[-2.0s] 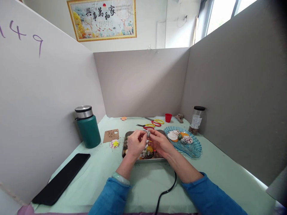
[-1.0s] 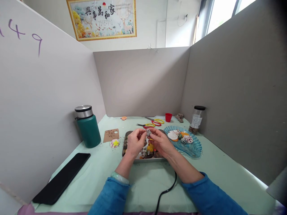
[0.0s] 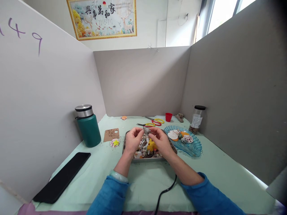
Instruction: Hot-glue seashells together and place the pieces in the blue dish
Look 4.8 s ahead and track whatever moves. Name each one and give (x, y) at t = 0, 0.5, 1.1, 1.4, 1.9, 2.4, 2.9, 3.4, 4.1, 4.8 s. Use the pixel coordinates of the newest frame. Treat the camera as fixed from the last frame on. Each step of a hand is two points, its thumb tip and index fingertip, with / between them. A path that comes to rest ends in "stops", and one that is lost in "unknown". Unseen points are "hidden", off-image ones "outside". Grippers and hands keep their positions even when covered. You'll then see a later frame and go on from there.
left hand: (144, 131)/(143, 132) (146, 131)/(145, 133) (146, 131)/(144, 130) (151, 136)/(150, 130) (148, 135)/(145, 131) (149, 137)/(149, 132) (149, 137)/(149, 133) (149, 138)/(149, 132) (148, 134)/(149, 129) (146, 131)/(147, 136)
right hand: (149, 134)/(149, 129) (152, 131)/(149, 129) (154, 129)/(151, 133) (153, 129)/(150, 134) (152, 133)/(150, 133) (153, 133)/(152, 135) (154, 134)/(152, 134) (155, 132)/(154, 132) (155, 132)/(152, 131) (151, 136)/(147, 136)

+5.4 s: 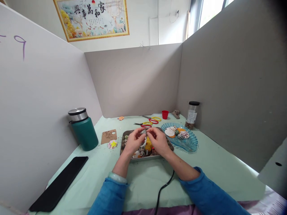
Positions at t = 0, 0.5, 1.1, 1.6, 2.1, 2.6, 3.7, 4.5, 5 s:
left hand: (146, 134)/(145, 129) (144, 132)/(144, 129) (141, 130)/(144, 127) (142, 130)/(144, 133) (143, 132)/(144, 129) (142, 133)/(144, 131) (141, 130)/(142, 131) (144, 133)/(144, 132) (144, 133)/(145, 132)

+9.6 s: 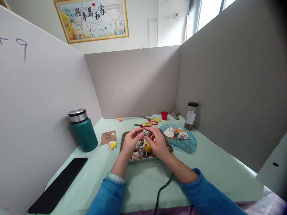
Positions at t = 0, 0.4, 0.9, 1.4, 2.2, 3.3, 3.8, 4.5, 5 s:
grey speckled seashell piece: (146, 133) (145, 133) (145, 132) (145, 132) (144, 133) (173, 132) (175, 133) hidden hidden
left hand: (143, 133)/(144, 130) (143, 133)/(144, 131) (143, 131)/(144, 137) (143, 133)/(142, 133) (144, 133)/(141, 134) (143, 132)/(141, 133) (142, 132)/(140, 132) (129, 134)/(131, 133) (128, 136)/(131, 140)
right hand: (146, 136)/(145, 129) (146, 136)/(144, 130) (146, 134)/(145, 129) (146, 135)/(145, 130) (146, 134)/(145, 131) (174, 133)/(174, 132) (177, 136)/(175, 133) (171, 130)/(170, 130) (173, 130)/(171, 131)

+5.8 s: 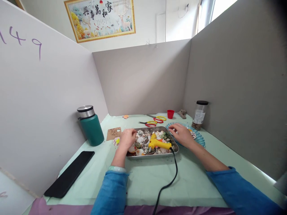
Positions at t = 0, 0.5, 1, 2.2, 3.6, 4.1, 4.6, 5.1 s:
small white seashell: hidden hidden hidden (143, 130) (140, 128) (139, 128) (140, 126) (140, 125)
yellow hot glue gun: (158, 143) (158, 143) (158, 143) (158, 143) (156, 143) (164, 122) (158, 128) (155, 131)
left hand: (134, 134)/(137, 134) (135, 133)/(138, 133) (135, 132)/(137, 132) (144, 131)/(144, 131) (141, 128)/(141, 129) (140, 127)/(138, 128) stops
right hand: (170, 129)/(168, 130) (149, 130)/(149, 132) (147, 129)/(148, 131) (144, 134)/(145, 133) (155, 143)/(159, 138) (164, 128)/(162, 123) (153, 135)/(151, 133) (150, 139)/(149, 137)

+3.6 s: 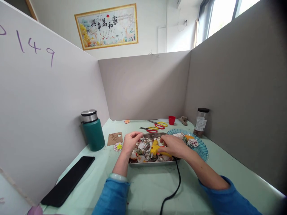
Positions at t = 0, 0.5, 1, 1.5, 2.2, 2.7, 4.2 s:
yellow hot glue gun: (158, 150) (166, 128) (161, 134) (157, 137) (157, 138) (156, 138) (159, 138)
right hand: (157, 149)/(161, 145) (166, 135)/(164, 130) (156, 141)/(154, 139) (152, 145)/(151, 143) stops

